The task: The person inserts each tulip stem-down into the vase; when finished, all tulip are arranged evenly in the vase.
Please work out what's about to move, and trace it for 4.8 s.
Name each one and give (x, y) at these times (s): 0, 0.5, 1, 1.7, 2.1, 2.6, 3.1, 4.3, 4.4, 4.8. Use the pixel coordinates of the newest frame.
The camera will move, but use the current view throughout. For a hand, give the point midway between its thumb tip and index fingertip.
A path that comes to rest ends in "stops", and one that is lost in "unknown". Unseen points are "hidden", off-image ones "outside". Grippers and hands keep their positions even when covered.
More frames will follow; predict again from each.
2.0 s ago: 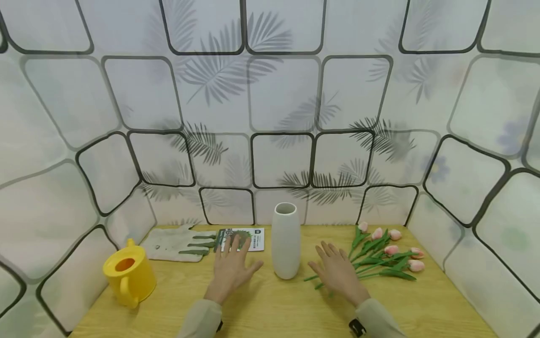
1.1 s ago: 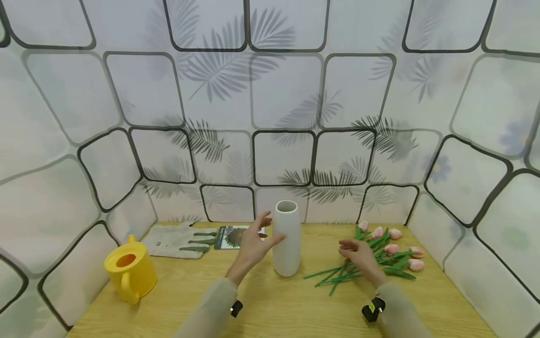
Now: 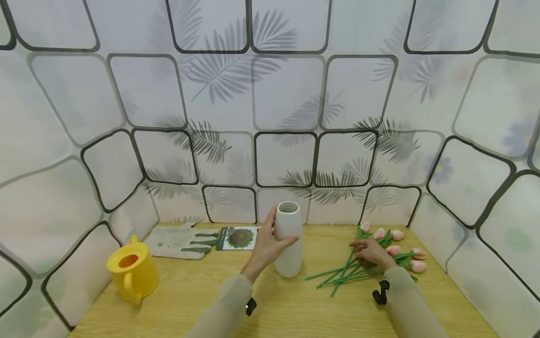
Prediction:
pale pink tulip: (356, 244) (354, 245) (353, 231) (355, 209) (359, 195) (356, 179) (337, 166) (294, 187) stops

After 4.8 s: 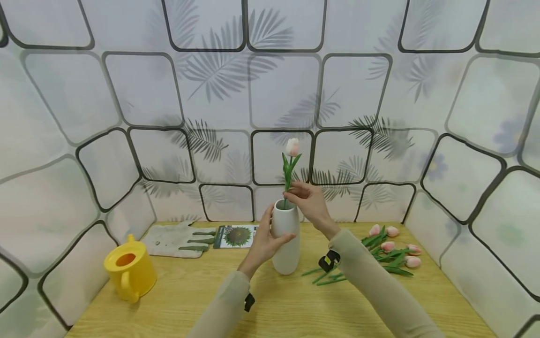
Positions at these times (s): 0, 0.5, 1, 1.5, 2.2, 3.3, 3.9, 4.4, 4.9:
pale pink tulip: (288, 185) (283, 184) (278, 189) (276, 197) stops
pale pink tulip: (389, 267) (389, 267) (389, 267) (389, 267) (389, 267) (389, 267) (389, 267) (389, 267) (379, 255)
right hand: (285, 189) (283, 191) (282, 194) (289, 194) (316, 213) (353, 239) (371, 254) (376, 270) unknown

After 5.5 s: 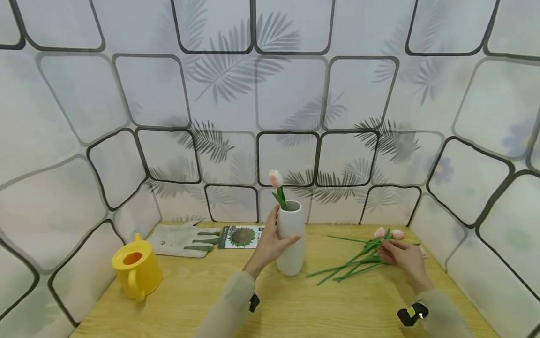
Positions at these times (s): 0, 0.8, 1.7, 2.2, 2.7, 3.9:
pale pink tulip: (381, 243) (370, 209) (371, 176) (355, 165) (327, 166) (291, 183)
right hand: (382, 240) (369, 207) (367, 174) (352, 163) (325, 164) (291, 189)

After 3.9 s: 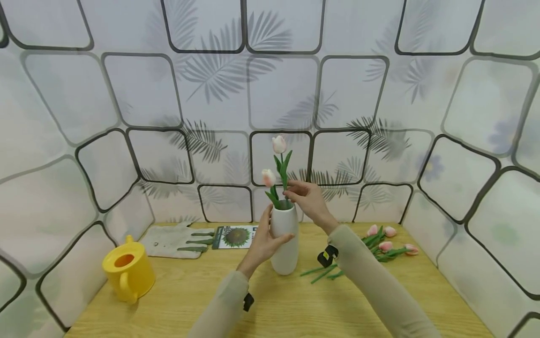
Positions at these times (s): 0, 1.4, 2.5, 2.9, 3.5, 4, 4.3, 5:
pale pink tulip: (284, 182) (282, 197) stops
right hand: (284, 188) (300, 196) (335, 227) (348, 231) (368, 242) (380, 254) (377, 257) (378, 248)

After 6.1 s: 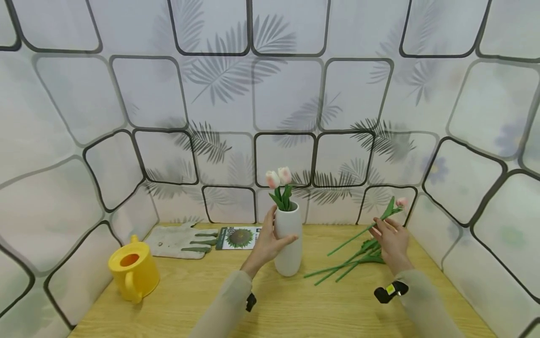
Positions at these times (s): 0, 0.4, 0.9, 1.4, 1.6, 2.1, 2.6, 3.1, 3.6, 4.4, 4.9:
pink tulip: (377, 223) (368, 210) (369, 189) (361, 170) (355, 165) (334, 160) (323, 165) (310, 177) (302, 185) (291, 197) (292, 198)
right hand: (380, 216) (370, 205) (369, 185) (361, 167) (355, 162) (333, 156) (321, 163) (309, 174) (302, 184) (296, 198) (300, 199)

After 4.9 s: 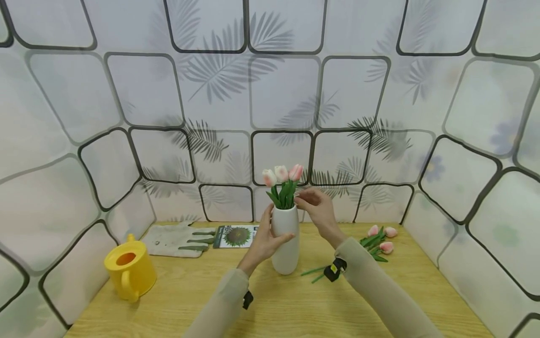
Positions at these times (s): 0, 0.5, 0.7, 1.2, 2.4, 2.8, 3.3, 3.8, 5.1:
pink tulip: (375, 251) (375, 251) (375, 251) (375, 251) (375, 251) (355, 258) (360, 247) (365, 235) (367, 193)
right hand: (297, 198) (315, 205) (320, 208) (334, 222) (356, 258) (355, 259) (361, 244) (366, 230) (368, 189)

